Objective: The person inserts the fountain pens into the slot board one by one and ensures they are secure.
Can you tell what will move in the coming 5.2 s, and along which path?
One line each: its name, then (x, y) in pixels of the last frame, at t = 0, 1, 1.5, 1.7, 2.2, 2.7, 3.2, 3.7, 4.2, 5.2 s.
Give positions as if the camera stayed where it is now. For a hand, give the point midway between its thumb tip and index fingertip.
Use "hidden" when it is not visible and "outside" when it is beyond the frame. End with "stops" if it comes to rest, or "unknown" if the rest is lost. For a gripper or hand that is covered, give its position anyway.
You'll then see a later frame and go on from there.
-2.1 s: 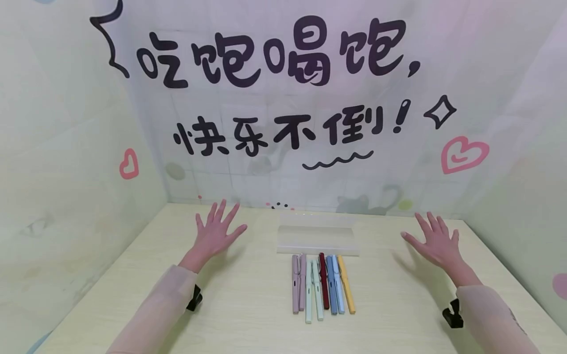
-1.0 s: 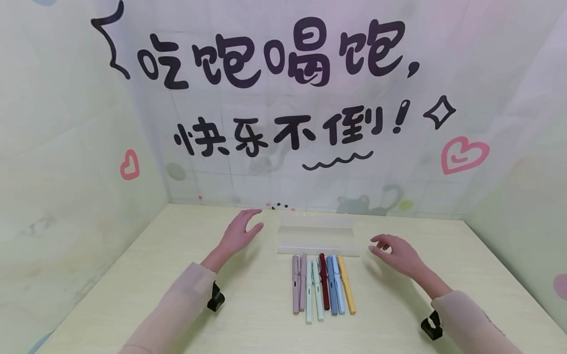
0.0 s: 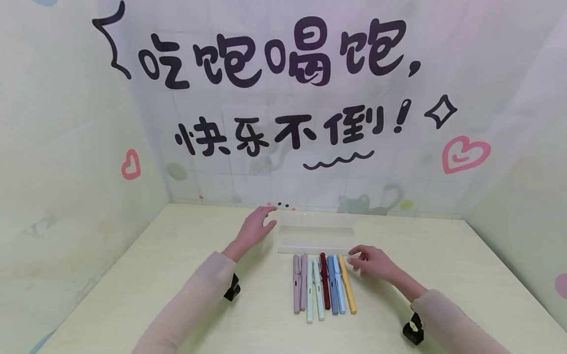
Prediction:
yellow fountain pen: (347, 284) (350, 284) (356, 288) (356, 289) (364, 288) (360, 271) (361, 250) (362, 232) (361, 220) (356, 225)
right hand: (340, 257) (332, 262) (337, 264) (339, 264) (342, 259) (345, 242) (353, 223) (356, 207) (356, 198) (348, 205)

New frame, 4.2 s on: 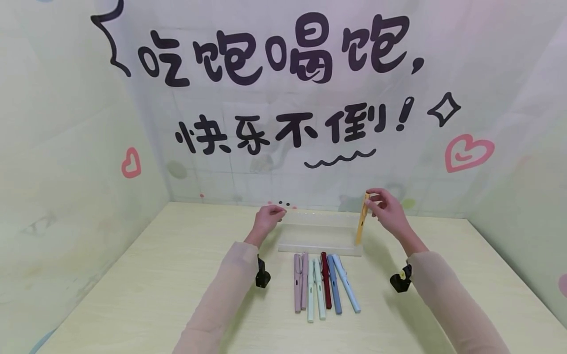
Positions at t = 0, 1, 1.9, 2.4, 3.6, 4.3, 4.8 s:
right hand: (358, 197) (349, 204) (348, 203) (351, 202) (339, 237) (330, 258) (332, 260)

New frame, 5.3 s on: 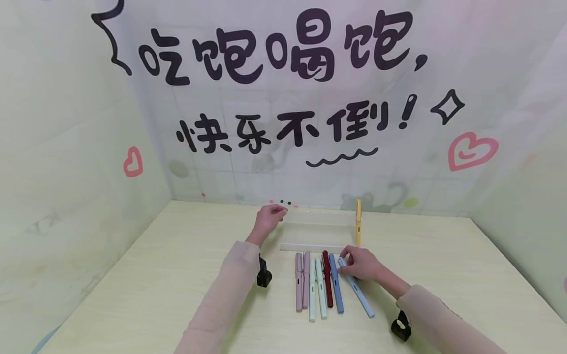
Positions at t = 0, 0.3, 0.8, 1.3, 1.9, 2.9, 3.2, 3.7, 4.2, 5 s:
light blue fountain pen: (356, 287) (357, 284) (356, 272) (355, 253) (357, 228) (353, 219) (352, 221) stops
right hand: (332, 264) (335, 260) (336, 245) (342, 224) (347, 203) (345, 196) (343, 199) (341, 204) stops

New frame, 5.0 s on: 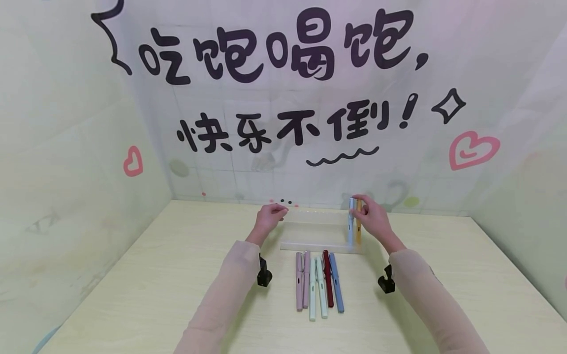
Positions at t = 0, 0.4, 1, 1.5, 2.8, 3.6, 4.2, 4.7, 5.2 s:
slate blue fountain pen: (337, 282) (337, 282) (337, 282) (337, 282) (337, 282) (338, 285) (340, 284) (345, 283) (345, 270)
right hand: (343, 204) (343, 204) (352, 201) (351, 206) (329, 248) (322, 261) (326, 262) (330, 256) (333, 242)

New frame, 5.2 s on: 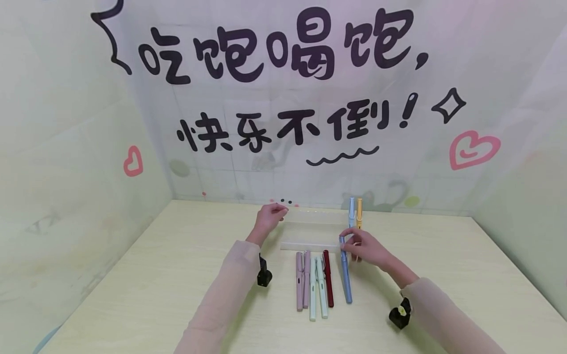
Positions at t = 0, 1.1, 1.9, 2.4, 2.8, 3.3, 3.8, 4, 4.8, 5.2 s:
slate blue fountain pen: (346, 269) (349, 231) (348, 215) (345, 219) stops
right hand: (333, 242) (341, 205) (343, 193) (340, 198) (339, 200) stops

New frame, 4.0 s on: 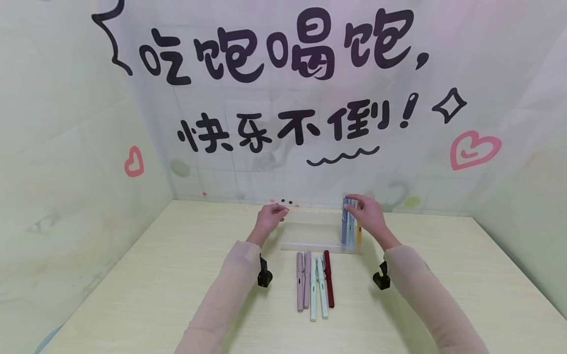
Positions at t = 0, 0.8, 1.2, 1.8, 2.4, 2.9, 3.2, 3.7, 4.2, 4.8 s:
dark red fountain pen: (329, 278) (329, 278) (329, 278) (329, 278) (329, 278) (329, 278) (329, 280) (338, 282) (347, 284) (348, 283)
right hand: (337, 201) (335, 201) (336, 200) (332, 212) (324, 250) (319, 256) (318, 257) (317, 258) (322, 261) (323, 259)

